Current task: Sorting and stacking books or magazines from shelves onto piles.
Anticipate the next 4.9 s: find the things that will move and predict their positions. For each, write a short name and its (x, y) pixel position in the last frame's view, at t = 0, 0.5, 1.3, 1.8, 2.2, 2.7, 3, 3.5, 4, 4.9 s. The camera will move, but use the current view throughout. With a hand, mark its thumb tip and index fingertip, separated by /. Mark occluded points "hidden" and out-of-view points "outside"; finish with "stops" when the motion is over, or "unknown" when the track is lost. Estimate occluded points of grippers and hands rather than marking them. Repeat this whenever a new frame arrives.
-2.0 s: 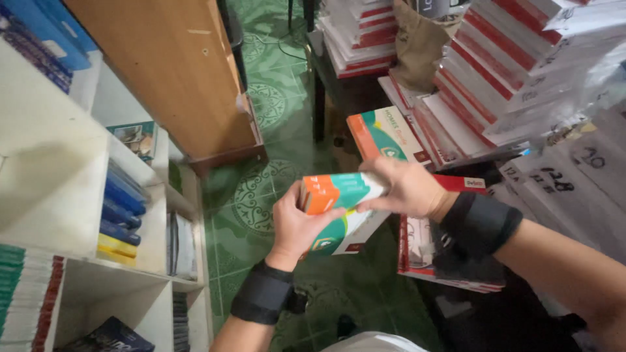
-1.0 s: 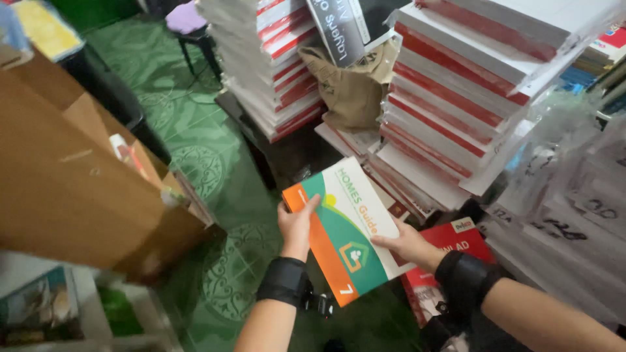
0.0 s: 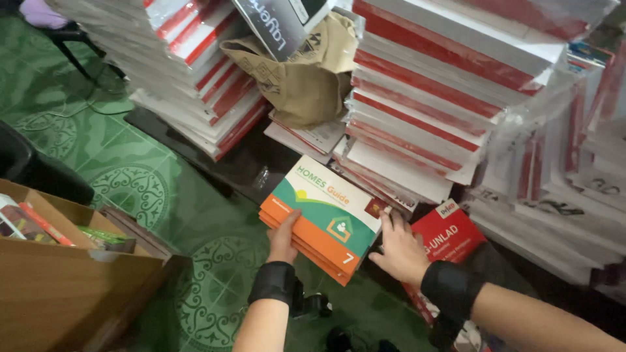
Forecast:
bunch of orange HOMES Guide 7 books: (326, 212) (322, 208) (322, 208) (322, 208) (322, 208) (328, 215) (325, 209) (322, 207) (359, 229) (429, 323)
stack of orange HOMES Guide books: (313, 252) (313, 252) (313, 252) (313, 252) (313, 252) (317, 261) (301, 245) (300, 241) (335, 260) hidden
stack of red PAG-UNLAD books: (452, 269) (449, 279) (470, 275) (502, 300) (498, 301) (489, 318) stops
flat black pouch: (494, 269) (494, 269) (504, 288) (535, 289) (491, 287) (498, 309) stops
left hand: (297, 211)/(292, 208) (392, 241)/(386, 222) (433, 247)/(398, 238) (444, 278)/(407, 278) (431, 277)/(398, 282) (313, 236)/(306, 244) (309, 216)/(293, 230) (329, 221)/(307, 236) (367, 245)/(338, 250) outside
right hand: (371, 254)/(384, 208) (419, 287)/(422, 238) outside/(450, 309) (510, 331)/(500, 283) (458, 315)/(453, 276) (387, 255)/(382, 216) (333, 241)/(336, 202) (342, 226)/(351, 189) (383, 248)/(385, 216) outside/(350, 348)

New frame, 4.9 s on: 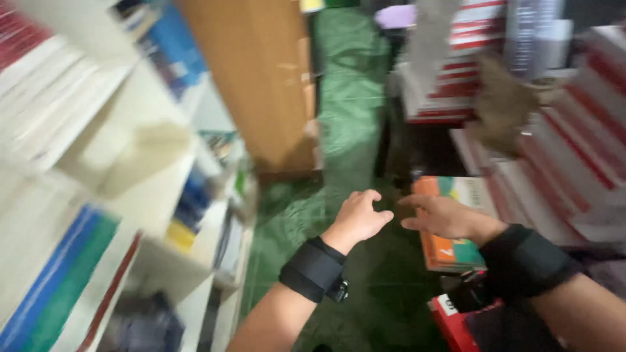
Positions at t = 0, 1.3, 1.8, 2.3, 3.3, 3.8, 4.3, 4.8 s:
bunch of blue HOMES Guide 9 books: hidden outside outside outside outside outside (99, 276) (272, 276)
left hand: (389, 215)/(375, 196) outside outside outside outside outside (43, 313)/(56, 284) (240, 279)/(243, 253)
right hand: (403, 224)/(400, 199) outside outside outside outside outside (153, 259)/(152, 223) (315, 292)/(317, 248)

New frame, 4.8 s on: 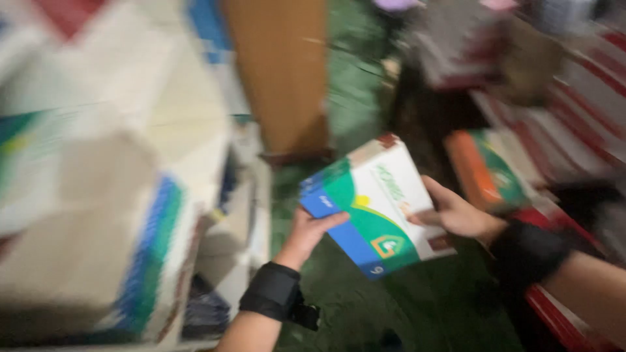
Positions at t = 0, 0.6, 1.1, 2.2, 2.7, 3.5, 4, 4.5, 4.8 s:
bunch of blue HOMES Guide 9 books: (377, 208) (470, 215) (498, 190) (510, 160) (516, 148) stops
bunch of blue HOMES Guide 9 books: (39, 161) (39, 161) (39, 161) (39, 161) (39, 161) (39, 161) (39, 161) (25, 182) (17, 177)
left hand: (345, 215)/(340, 194) (433, 193)/(428, 194) (472, 164)/(469, 167) (506, 159)/(481, 159) (475, 141)/(468, 143) (255, 170)/(233, 162) (94, 261)/(18, 273) (70, 270)/(7, 268) (40, 262)/outside
right hand: (413, 220)/(404, 186) (490, 209)/(485, 199) (518, 194)/(515, 189) (529, 197)/(543, 165) (508, 163)/(509, 142) (309, 176)/(291, 154) (170, 213)/(105, 185) (103, 199)/(9, 187) (74, 226)/(5, 193)

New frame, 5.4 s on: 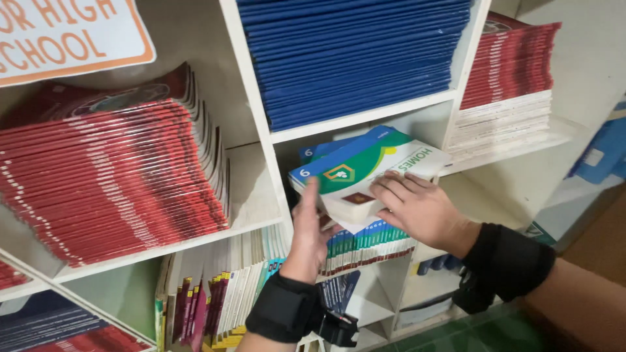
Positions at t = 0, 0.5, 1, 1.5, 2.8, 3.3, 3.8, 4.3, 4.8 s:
bunch of blue HOMES Guide 9 books: (367, 174) (366, 185) (383, 202) (447, 321) hidden outside hidden hidden hidden
left hand: (312, 183)/(326, 186) (332, 209)/(316, 206) (333, 222)/(329, 215) (422, 268)/(437, 266) outside outside outside outside (399, 242)/(391, 213)
right hand: (380, 215)/(375, 185) (406, 188)/(396, 198) (409, 196)/(405, 190) (459, 313)/(498, 301) unknown

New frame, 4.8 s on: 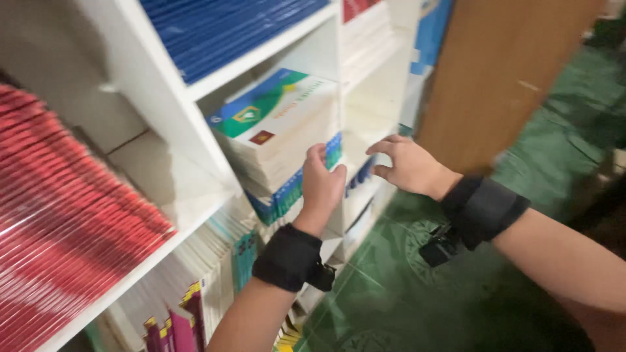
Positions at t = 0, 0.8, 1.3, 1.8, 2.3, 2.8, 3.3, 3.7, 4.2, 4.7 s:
bunch of blue HOMES Guide 9 books: (274, 112) (285, 110) (289, 111) (302, 119) (298, 132) (310, 142) (342, 173) (433, 233) outside outside
left hand: (340, 165)/(322, 145) (264, 163)/(231, 156) (253, 163)/(229, 166) (297, 155)/(280, 152) (329, 179)/(302, 177) (322, 222)/(299, 217) (306, 200)/(285, 168) (389, 244)/(394, 228) (560, 311)/(564, 294) outside
right hand: (374, 173)/(368, 155) (312, 125)/(293, 101) (316, 143)/(300, 109) (331, 138)/(318, 109) (331, 129)/(322, 148) (330, 144)/(317, 141) (381, 178)/(381, 159) (464, 249)/(475, 229) outside outside

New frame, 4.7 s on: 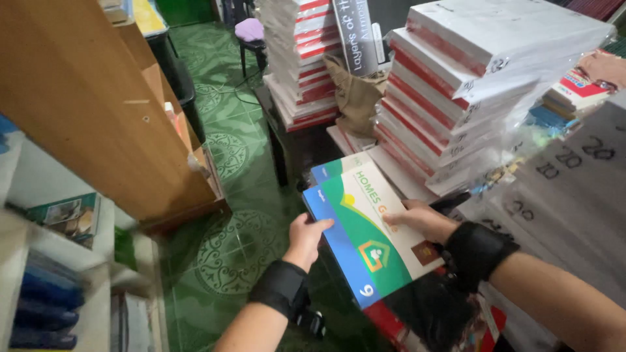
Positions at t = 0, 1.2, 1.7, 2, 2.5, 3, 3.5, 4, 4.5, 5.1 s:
bunch of blue HOMES Guide 9 books: (374, 233) (356, 195) (356, 195) hidden hidden hidden hidden hidden hidden hidden
left hand: (331, 220)/(327, 211) (315, 213)/(308, 200) (133, 310)/(131, 288) outside outside outside outside outside outside outside
right hand: (386, 218)/(385, 217) (352, 213)/(354, 186) (188, 294)/(180, 254) outside outside outside outside outside outside outside

